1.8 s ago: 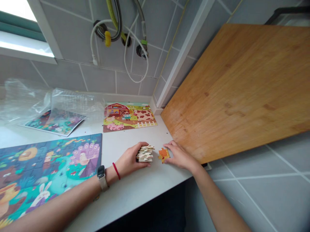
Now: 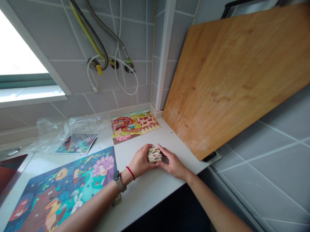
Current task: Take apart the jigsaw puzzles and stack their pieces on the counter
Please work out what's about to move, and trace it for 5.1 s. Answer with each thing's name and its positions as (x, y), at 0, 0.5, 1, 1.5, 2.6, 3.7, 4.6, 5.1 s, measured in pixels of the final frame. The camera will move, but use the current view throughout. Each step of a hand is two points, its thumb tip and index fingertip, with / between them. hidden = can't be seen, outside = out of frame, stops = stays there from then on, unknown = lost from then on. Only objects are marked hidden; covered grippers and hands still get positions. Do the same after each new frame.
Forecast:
stack of green and yellow puzzle pieces: (155, 155) (172, 135) (176, 137) stops
blue forest animal jigsaw puzzle: (63, 190) (63, 190) (63, 190) (63, 190) (67, 200) (117, 187) (135, 177) (135, 177)
left hand: (159, 165)/(154, 149) (181, 134)/(175, 137) (182, 133)/(172, 138) (171, 123)/(167, 130) (12, 212)/(9, 201) (67, 203)/(76, 191) (105, 167)/(104, 158) (100, 169)/(103, 167)
right hand: (157, 163)/(157, 144) (174, 149)/(178, 136) (180, 148)/(183, 138) (178, 149)/(176, 151) (119, 200)/(115, 188) (153, 157)/(149, 156) (117, 164)/(115, 163) (114, 157)/(110, 157)

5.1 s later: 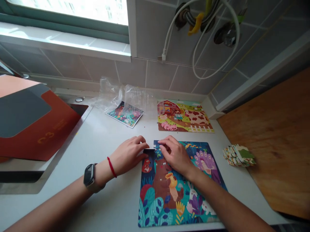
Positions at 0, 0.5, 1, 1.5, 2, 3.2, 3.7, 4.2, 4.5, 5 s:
stack of dark blue puzzle pieces: (150, 150) (151, 153) (152, 149) (151, 156) (148, 158) (149, 162) (148, 171) (148, 175) (149, 175) (153, 163)
left hand: (147, 153)/(147, 150) (147, 159)/(146, 152) (146, 163)/(143, 152) (145, 163)/(144, 154) (143, 160)/(147, 153) (148, 171)/(146, 160) (141, 170)/(148, 163) (144, 198)/(141, 173) (143, 195)/(141, 174) (141, 202)/(143, 182)
right hand: (162, 146)/(157, 144) (154, 154)/(152, 152) (156, 150)/(153, 143) (155, 158)/(153, 152) (154, 160)/(152, 152) (152, 161)/(152, 158) (153, 172)/(152, 169) (151, 175)/(151, 169) (151, 174)/(149, 165) (156, 161)/(151, 153)

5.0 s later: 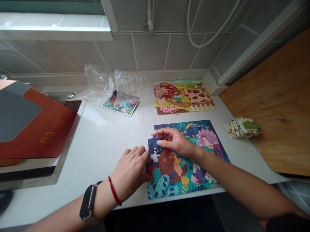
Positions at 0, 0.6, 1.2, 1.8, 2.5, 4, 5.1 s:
stack of dark blue puzzle pieces: (155, 146) (153, 166) (152, 174) (158, 179) (174, 205) (163, 125) (169, 118)
left hand: (149, 179)/(148, 164) (148, 173)/(148, 168) (150, 186)/(148, 168) (151, 194)/(149, 182) (153, 188)/(148, 187) (159, 130)/(163, 120) (159, 135)/(159, 126)
right hand: (157, 144)/(152, 137) (160, 170)/(157, 162) (159, 178)/(152, 170) (161, 180)/(149, 171) (185, 211)/(163, 194) (168, 125)/(162, 117) (171, 119)/(171, 114)

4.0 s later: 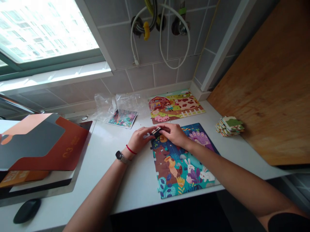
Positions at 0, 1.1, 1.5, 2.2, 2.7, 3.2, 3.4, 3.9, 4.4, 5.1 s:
stack of dark blue puzzle pieces: (156, 132) (160, 125) (156, 131) (158, 134) (159, 128) (157, 135) (161, 150) (162, 149) (175, 167) (162, 163)
left hand: (154, 137)/(156, 128) (154, 142)/(153, 134) (151, 134)/(151, 133) (154, 139)/(155, 137) (156, 152)/(153, 143) (155, 150)/(152, 144) (153, 148)/(154, 145) (156, 154)/(156, 149) (157, 149)/(152, 149) (152, 139)/(151, 143)
right hand: (160, 132)/(154, 125) (161, 126)/(161, 122) (158, 132)/(157, 126) (159, 135)/(154, 130) (160, 128)/(158, 121) (160, 134)/(157, 129) (165, 149)/(159, 145) (168, 148)/(161, 144) (181, 166)/(169, 164) (168, 162)/(157, 157)

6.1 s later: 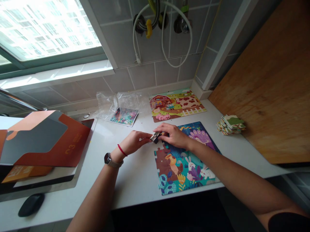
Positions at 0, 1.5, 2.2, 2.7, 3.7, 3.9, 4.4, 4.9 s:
stack of dark blue puzzle pieces: (156, 137) (165, 149) (170, 160) (169, 182) (167, 161) (168, 161) (174, 152) (171, 156)
left hand: (151, 140)/(155, 139) (158, 161)/(155, 153) (157, 161)/(156, 163) (156, 163)/(155, 164) (157, 164)/(161, 162) (156, 164)/(161, 162) (162, 179)/(159, 163) (161, 176)/(160, 161)
right hand: (159, 137)/(152, 132) (169, 149)/(169, 139) (175, 165)/(176, 152) (167, 191)/(166, 180) (169, 168)/(165, 160) (169, 165)/(165, 153) (177, 158)/(176, 146) (174, 162)/(173, 150)

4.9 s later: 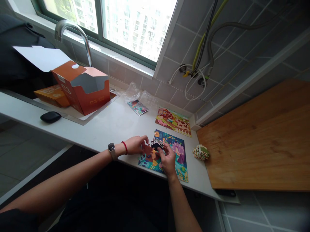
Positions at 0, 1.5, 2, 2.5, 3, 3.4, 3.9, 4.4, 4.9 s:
stack of dark blue puzzle pieces: (157, 144) (155, 148) (159, 146) (154, 157) (156, 151) (164, 142) stops
left hand: (143, 154)/(148, 145) (151, 147)/(156, 148) (144, 164)/(146, 151) (140, 166)/(143, 158) (150, 146)/(149, 144) (162, 139)/(159, 138) (161, 144)/(165, 142) (161, 144)/(159, 143) (163, 141)/(162, 141)
right hand: (159, 147)/(160, 143) (156, 150)/(156, 144) (159, 150)/(159, 146) (155, 160)/(156, 154) (157, 154)/(156, 148) (164, 146)/(165, 139) (164, 146)/(166, 138) (164, 147)/(165, 138) (165, 146)/(165, 141)

